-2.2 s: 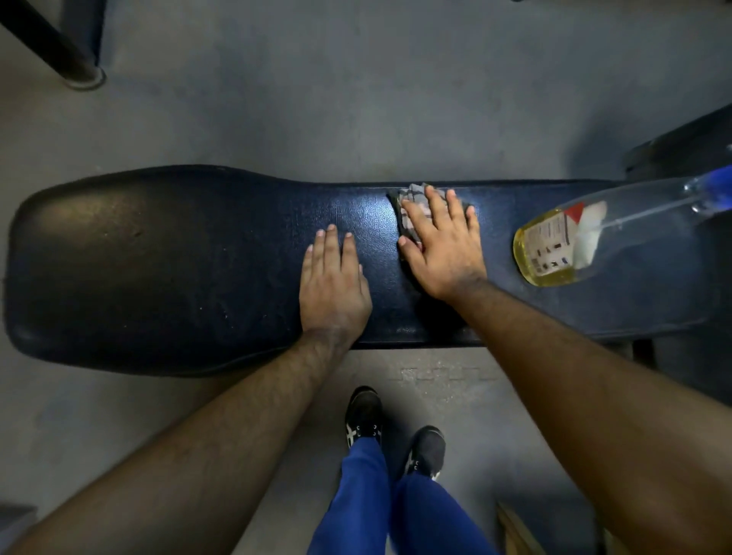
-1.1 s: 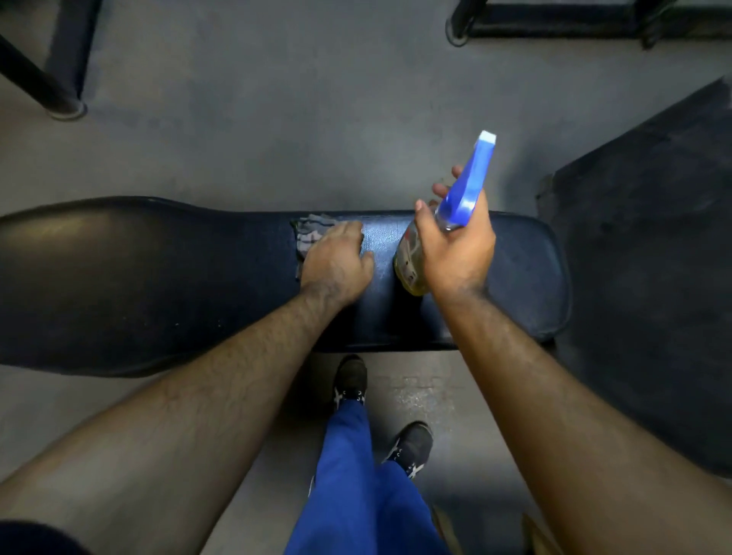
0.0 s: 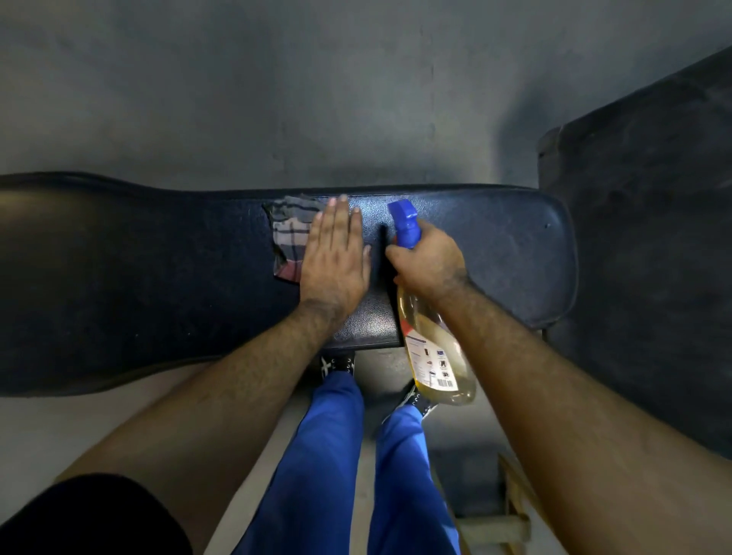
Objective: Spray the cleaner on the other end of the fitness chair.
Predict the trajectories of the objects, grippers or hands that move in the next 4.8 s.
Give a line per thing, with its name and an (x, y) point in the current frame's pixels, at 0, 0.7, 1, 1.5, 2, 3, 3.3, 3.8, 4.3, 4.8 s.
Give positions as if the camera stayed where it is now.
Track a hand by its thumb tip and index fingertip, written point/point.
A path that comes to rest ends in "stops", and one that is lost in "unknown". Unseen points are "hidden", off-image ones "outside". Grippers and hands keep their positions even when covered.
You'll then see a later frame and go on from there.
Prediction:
clear spray bottle with blue trigger: (426, 320) (498, 328) (527, 336) (569, 348) (563, 406) (454, 364) (436, 393) (389, 414) (358, 395) (150, 331)
left hand: (365, 247)/(349, 212) (451, 270)/(434, 235) (483, 277)/(465, 240) (527, 284)/(502, 246) (526, 285)/(504, 246) (380, 296)/(365, 260) (372, 306)/(365, 269) (329, 330)/(320, 293) (302, 347)/(293, 307) (189, 386)/(160, 289)
right hand: (392, 248)/(400, 244) (479, 248)/(485, 256) (509, 259)/(514, 265) (568, 267)/(577, 287) (565, 338)/(564, 346) (431, 286)/(449, 303) (395, 323)/(420, 334) (356, 344)/(375, 348) (311, 321)/(341, 323) (102, 291)/(138, 258)

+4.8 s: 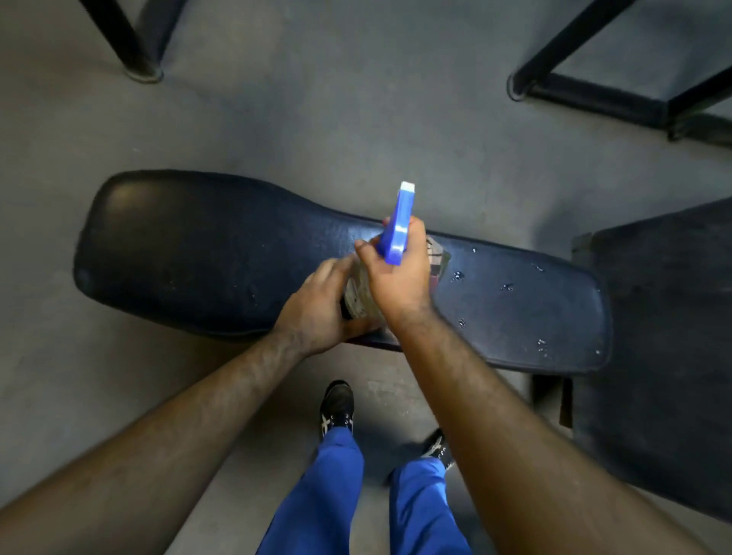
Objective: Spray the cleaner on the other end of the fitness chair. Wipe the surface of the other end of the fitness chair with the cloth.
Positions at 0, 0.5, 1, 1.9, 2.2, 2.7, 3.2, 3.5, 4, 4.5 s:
clear spray bottle with blue trigger: (373, 275) (354, 245) (363, 247) stops
plaid cleaning cloth: (432, 261) (432, 261) (432, 261) (412, 250) (417, 249) (442, 244) (437, 281) (436, 306) (493, 306) (477, 301)
left hand: (378, 319)/(361, 258) (361, 280)/(354, 238) (369, 286)/(345, 239) (397, 296)/(386, 273) (395, 296)/(383, 270) (397, 292)/(382, 268) (398, 293)/(384, 270) (401, 293)/(392, 267) (428, 295)/(429, 271) (444, 278)/(443, 254)
right hand: (358, 242)/(384, 229) (333, 248)/(359, 206) (390, 287)/(408, 241) (413, 256)/(405, 240) (400, 266)/(399, 240) (431, 253)/(430, 228) (423, 305)/(417, 276) (418, 329)/(417, 297) (472, 314)/(484, 290) (466, 319)/(457, 291)

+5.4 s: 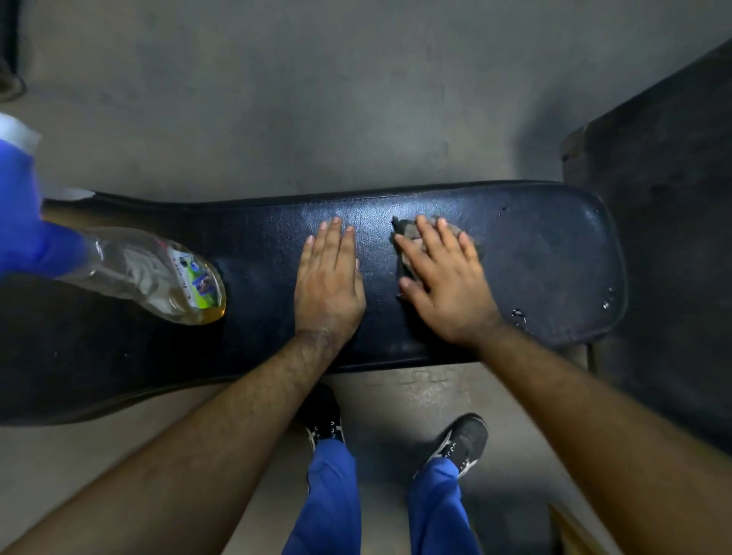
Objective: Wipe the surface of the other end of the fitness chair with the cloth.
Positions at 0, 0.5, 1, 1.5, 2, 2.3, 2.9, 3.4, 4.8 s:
plaid cleaning cloth: (431, 248) (489, 264) (518, 317) (513, 259) (565, 195) (577, 211) (608, 244) (613, 296) (546, 216)
left hand: (352, 263)/(346, 230) (380, 294)/(376, 258) (455, 278)/(452, 244) (453, 251)/(440, 213) (483, 261)/(470, 223) (512, 255)/(492, 217) (509, 257)/(490, 218) (513, 255)/(497, 217) (493, 261)/(480, 223)
right hand: (406, 281)/(402, 237) (452, 285)/(465, 245) (496, 345)/(486, 305) (487, 286)/(485, 243) (542, 205)/(536, 177) (544, 237)/(559, 193) (578, 265)/(604, 220) (597, 322)/(604, 270) (532, 246)/(511, 213)

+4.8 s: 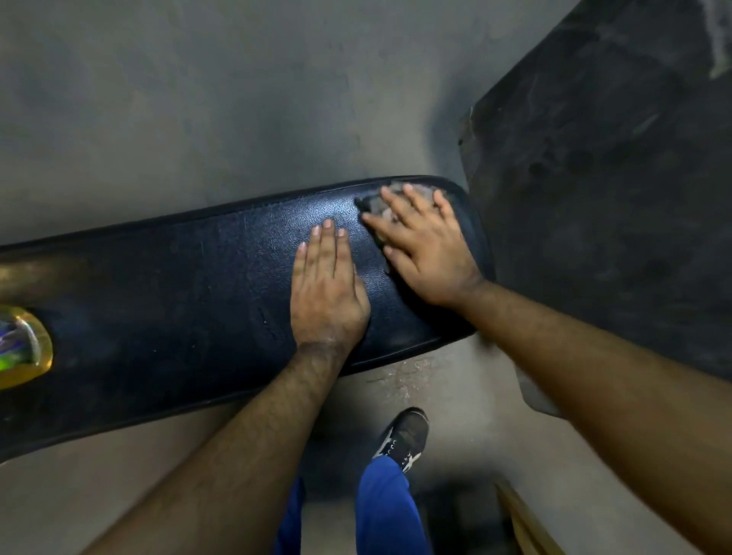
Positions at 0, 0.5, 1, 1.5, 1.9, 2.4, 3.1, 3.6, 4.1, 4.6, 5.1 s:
plaid cleaning cloth: (399, 215) (442, 263) (358, 279) (306, 217) (312, 272) (288, 327) (195, 265) (189, 276) (258, 303) (138, 314) (116, 290)
left hand: (349, 270)/(334, 230) (314, 281)/(312, 244) (253, 293)/(232, 256) (242, 292)/(230, 255) (238, 296)/(230, 257) (175, 338)/(172, 296) (157, 329)/(131, 291) (142, 330)/(126, 293) (122, 378)/(106, 339) (114, 370)/(98, 333) (104, 377)/(96, 336)
right hand: (388, 249)/(367, 216) (400, 286)/(414, 247) (343, 311)/(337, 268) (278, 236)/(276, 201) (302, 302)/(289, 264) (254, 353)/(262, 308) (185, 300)/(172, 264) (174, 308)/(161, 268) (231, 328)/(242, 287) (132, 349)/(116, 312) (100, 325)/(89, 287)

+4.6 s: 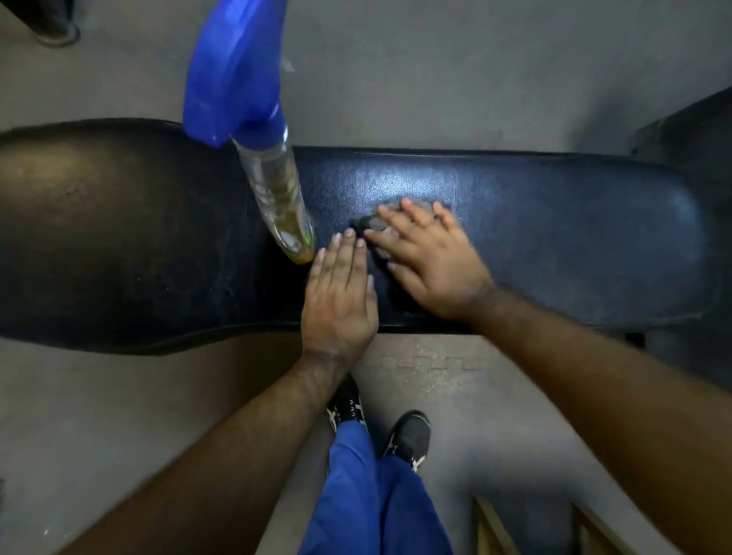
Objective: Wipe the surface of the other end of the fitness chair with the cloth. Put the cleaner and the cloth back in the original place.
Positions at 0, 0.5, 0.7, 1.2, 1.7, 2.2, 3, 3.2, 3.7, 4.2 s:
clear spray bottle with blue trigger: (272, 174) (272, 174) (272, 174) (272, 174) (141, 123) (139, 171) (236, 223) (317, 268) outside outside
plaid cleaning cloth: (400, 229) (387, 203) (429, 206) (377, 272) (309, 206) (362, 225) (362, 313) (428, 349) outside outside
left hand: (365, 275)/(353, 240) (360, 279)/(356, 241) (355, 306)/(356, 270) (324, 264)/(262, 226) (202, 195)/(182, 178) (196, 241)/(181, 222) (280, 298)/(269, 272) (327, 341)/(318, 313) outside outside
right hand: (391, 259)/(374, 224) (369, 230)/(355, 196) (400, 232)/(407, 194) (352, 304)/(352, 256) (289, 243)/(281, 199) (320, 256)/(347, 212) (354, 349)/(345, 296) (406, 382)/(405, 342) outside outside

